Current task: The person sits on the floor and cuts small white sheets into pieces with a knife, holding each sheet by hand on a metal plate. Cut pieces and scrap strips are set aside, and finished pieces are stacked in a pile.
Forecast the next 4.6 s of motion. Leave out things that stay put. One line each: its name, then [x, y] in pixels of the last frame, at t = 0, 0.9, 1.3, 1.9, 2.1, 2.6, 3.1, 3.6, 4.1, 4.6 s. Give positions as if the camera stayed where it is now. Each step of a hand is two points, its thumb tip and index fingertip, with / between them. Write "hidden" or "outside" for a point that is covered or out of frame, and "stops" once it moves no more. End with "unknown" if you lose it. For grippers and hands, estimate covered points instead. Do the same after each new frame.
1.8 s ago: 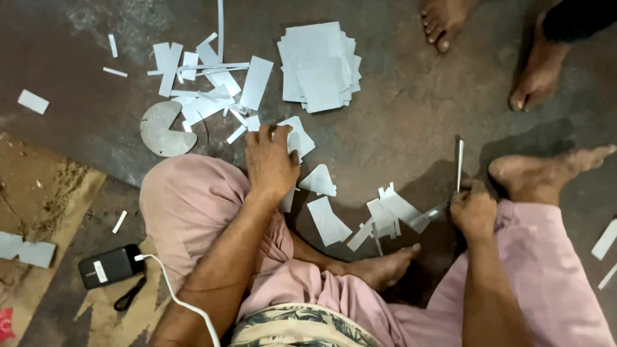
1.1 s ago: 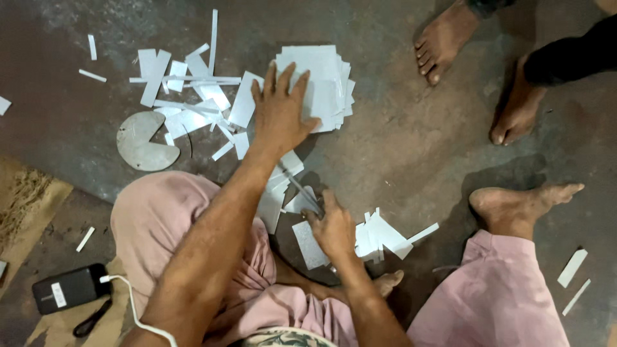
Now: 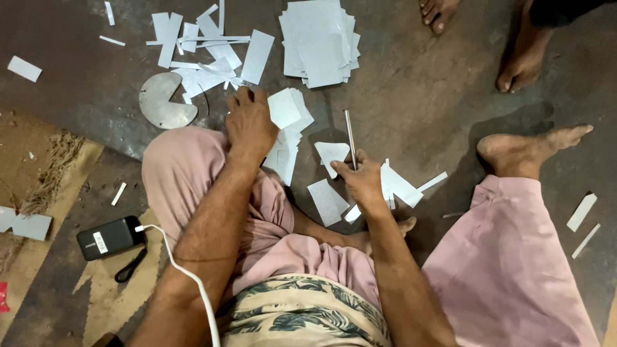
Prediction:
thin metal scribing tool: [351, 145] [374, 143] [350, 151] [346, 155] [342, 158] [340, 159] [338, 158] [416, 169] [376, 174] [381, 208]
small tapered metal template: [332, 156] [350, 156] hidden hidden hidden hidden hidden hidden hidden hidden
square silvery sheet: hidden [346, 146] [342, 147] [339, 151] [338, 153] [337, 154] stops
left hand: [270, 126]/[264, 95] [332, 143]/[338, 139] [324, 143]/[332, 139] [315, 163]/[324, 152] [314, 162]/[323, 155] [316, 164]/[321, 155] [330, 186]/[330, 176] [331, 183]/[337, 167] stops
right hand: [334, 163]/[343, 164] [364, 158]/[369, 155] [349, 168]/[359, 155] [346, 171]/[355, 160] [345, 172]/[351, 164] [343, 174]/[348, 165] [343, 173]/[349, 164] [398, 149]/[382, 152] [356, 155]/[354, 153] [360, 188]/[361, 183]

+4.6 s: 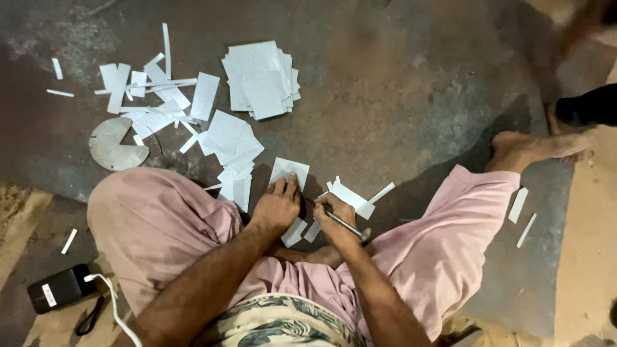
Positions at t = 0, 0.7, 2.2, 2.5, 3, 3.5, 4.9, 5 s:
thin metal scribing tool: [339, 221] [567, 208] [308, 154] [308, 155] [330, 149] [343, 216] [350, 178] [341, 181]
square silvery sheet: [289, 176] [290, 174] [288, 177] [288, 177] [291, 180] [292, 180] [321, 175] [316, 177]
bunch of square silvery sheets: [229, 135] [229, 135] [229, 135] [229, 135] [229, 135] [229, 135] [291, 176] [300, 185]
left hand: [291, 204]/[292, 187] [294, 204]/[296, 189] [297, 211]/[295, 193] [298, 213]/[297, 193] [297, 209]/[298, 191] [295, 209]/[297, 192] [283, 167]/[290, 161] [290, 175]/[298, 171]
right hand: [318, 205]/[319, 200] [584, 161]/[595, 157] [285, 172]/[282, 173] [285, 174]/[281, 173] [301, 161]/[301, 161] [315, 199]/[315, 196] [334, 190]/[340, 189] [325, 193]/[330, 189]

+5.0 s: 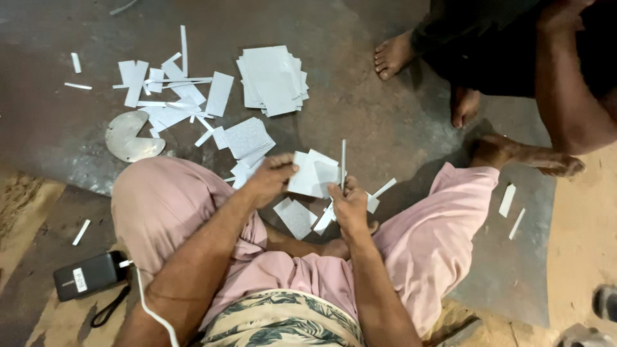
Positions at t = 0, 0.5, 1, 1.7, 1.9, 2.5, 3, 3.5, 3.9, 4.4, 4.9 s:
thin metal scribing tool: [343, 173] [332, 204] [341, 197] [339, 186] [335, 184] [352, 186] [351, 186] [351, 183] [336, 187] [321, 182] [305, 197]
bunch of square silvery sheets: [308, 174] [313, 192] [323, 187] [315, 184] [307, 185] [301, 183] [323, 190] [324, 190] [310, 196] [302, 201] [300, 204]
left hand: [298, 166]/[305, 163] [249, 148]/[240, 116] [257, 143]/[252, 127] [282, 159]/[267, 150] [307, 178]/[309, 174] [304, 178]/[303, 169] [265, 163]/[243, 127] [253, 142]/[242, 133] [304, 190]/[309, 185] [311, 193]/[310, 178] [300, 185]/[306, 194]
right hand: [329, 185]/[333, 181] [322, 202]/[322, 200] [331, 199]/[331, 194] [326, 195]/[328, 193] [323, 196]/[325, 194] [335, 187]/[339, 189] [332, 194]/[334, 190] [333, 194]/[333, 189] [321, 195]/[325, 195] [314, 197]/[310, 195] [294, 223]/[305, 191]

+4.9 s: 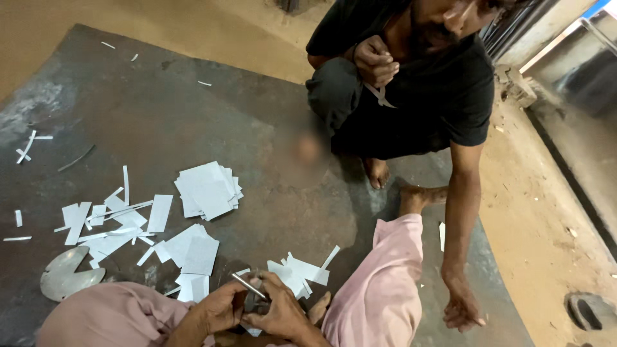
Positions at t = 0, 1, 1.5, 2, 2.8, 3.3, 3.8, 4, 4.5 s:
thin metal scribing tool: [254, 289] [255, 283] [257, 276] [260, 269] [305, 265] [251, 235] [250, 230] [265, 220] [263, 207]
bunch of square silvery sheets: [254, 299] [254, 293] [257, 282] [260, 282] [162, 186] [148, 196] [150, 188] [147, 188] [143, 190]
small rectangular silvery sheet: [215, 200] [215, 200] [215, 200] [215, 200] [215, 200] [215, 200] [217, 204] [236, 186] [223, 183]
left hand: [251, 279]/[260, 287] [257, 269]/[264, 279] [250, 268]/[263, 272] [253, 274]/[264, 270] [154, 193]/[141, 183] [138, 201]/[125, 192] [139, 190]/[128, 184] [135, 191]/[123, 185] [131, 194]/[121, 187]
right hand: [246, 320]/[254, 283] [249, 311]/[256, 286] [251, 302]/[257, 276] [251, 297]/[264, 286] [298, 256]/[296, 262] [240, 220]/[240, 225] [244, 221]/[246, 226] [264, 208]/[264, 213] [256, 201]/[256, 204]

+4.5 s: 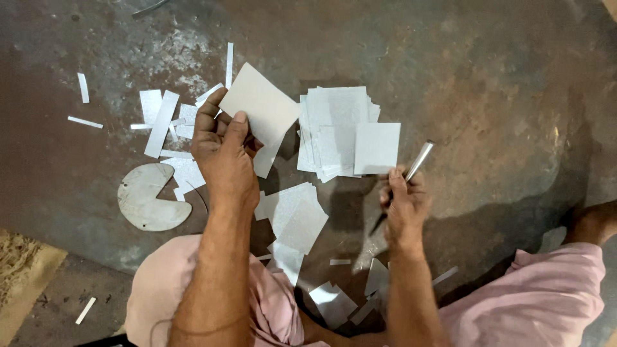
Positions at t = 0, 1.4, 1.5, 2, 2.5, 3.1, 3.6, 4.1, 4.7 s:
thin metal scribing tool: [402, 187] [408, 169] [419, 166] [434, 165] [432, 175] [435, 188] [409, 151] [368, 120] [399, 205]
bunch of square silvery sheets: [259, 113] [314, 194] [312, 192] [309, 195] [313, 193] [324, 204] [294, 160] [277, 140] [332, 148]
small rectangular silvery sheet: [377, 148] [387, 148] [394, 147] [412, 148] [414, 155] [421, 174] [378, 139] [339, 135] hidden
rectangular silvery sheet: hidden [354, 160] [353, 158] [352, 157] [377, 162] [392, 175] [375, 140] [338, 138] hidden
left hand: [242, 117]/[229, 94] [332, 160]/[326, 175] [328, 157]/[322, 173] [327, 152]/[322, 164] [331, 153]/[329, 157] [349, 166]/[349, 168] [288, 117]/[297, 117] [245, 110]/[266, 107] [327, 138]/[322, 122]
right hand: [396, 172]/[394, 175] [391, 156]/[385, 146] [400, 149]/[398, 145] [409, 151]/[412, 141] [405, 161]/[414, 150] [415, 178]/[412, 163] [390, 140]/[396, 127] [362, 131]/[378, 106] [383, 212]/[390, 216]

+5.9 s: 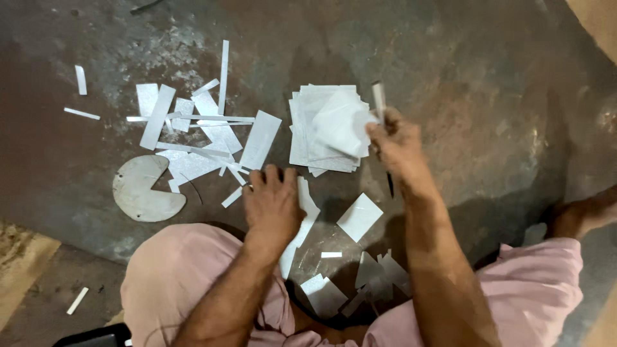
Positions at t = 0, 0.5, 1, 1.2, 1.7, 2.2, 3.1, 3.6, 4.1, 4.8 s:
thin metal scribing tool: [385, 137] [398, 145] [396, 237] [424, 247] [391, 255] [391, 260] [405, 263] [411, 267] [392, 256] [350, 228]
bunch of square silvery sheets: [342, 125] [329, 129] stops
small rectangular silvery sheet: [360, 217] [360, 217] [379, 252] [428, 306] [379, 318] [365, 299] [385, 305] [389, 320] [370, 300] [335, 244]
bunch of small silvery sheets: [305, 200] [303, 201] [296, 190] [283, 186] [345, 239] [357, 240] [372, 251] [375, 257] [355, 237] [335, 198]
left hand: [298, 210]/[290, 176] [284, 188]/[289, 177] [290, 172]/[290, 160] [278, 170]/[283, 155] [335, 223]/[343, 210] [304, 196]/[299, 169] [286, 203]/[281, 169] [280, 192]/[271, 173] [345, 238]/[352, 224] [319, 196]/[330, 166]
right hand: [370, 124]/[369, 119] [374, 148]/[385, 147] [379, 231]/[383, 223] [407, 233]/[408, 224] [373, 236]/[380, 229] [376, 239]/[386, 237] [391, 252]/[401, 248] [395, 257]/[405, 251] [379, 239]/[387, 235] [343, 230]/[362, 210]

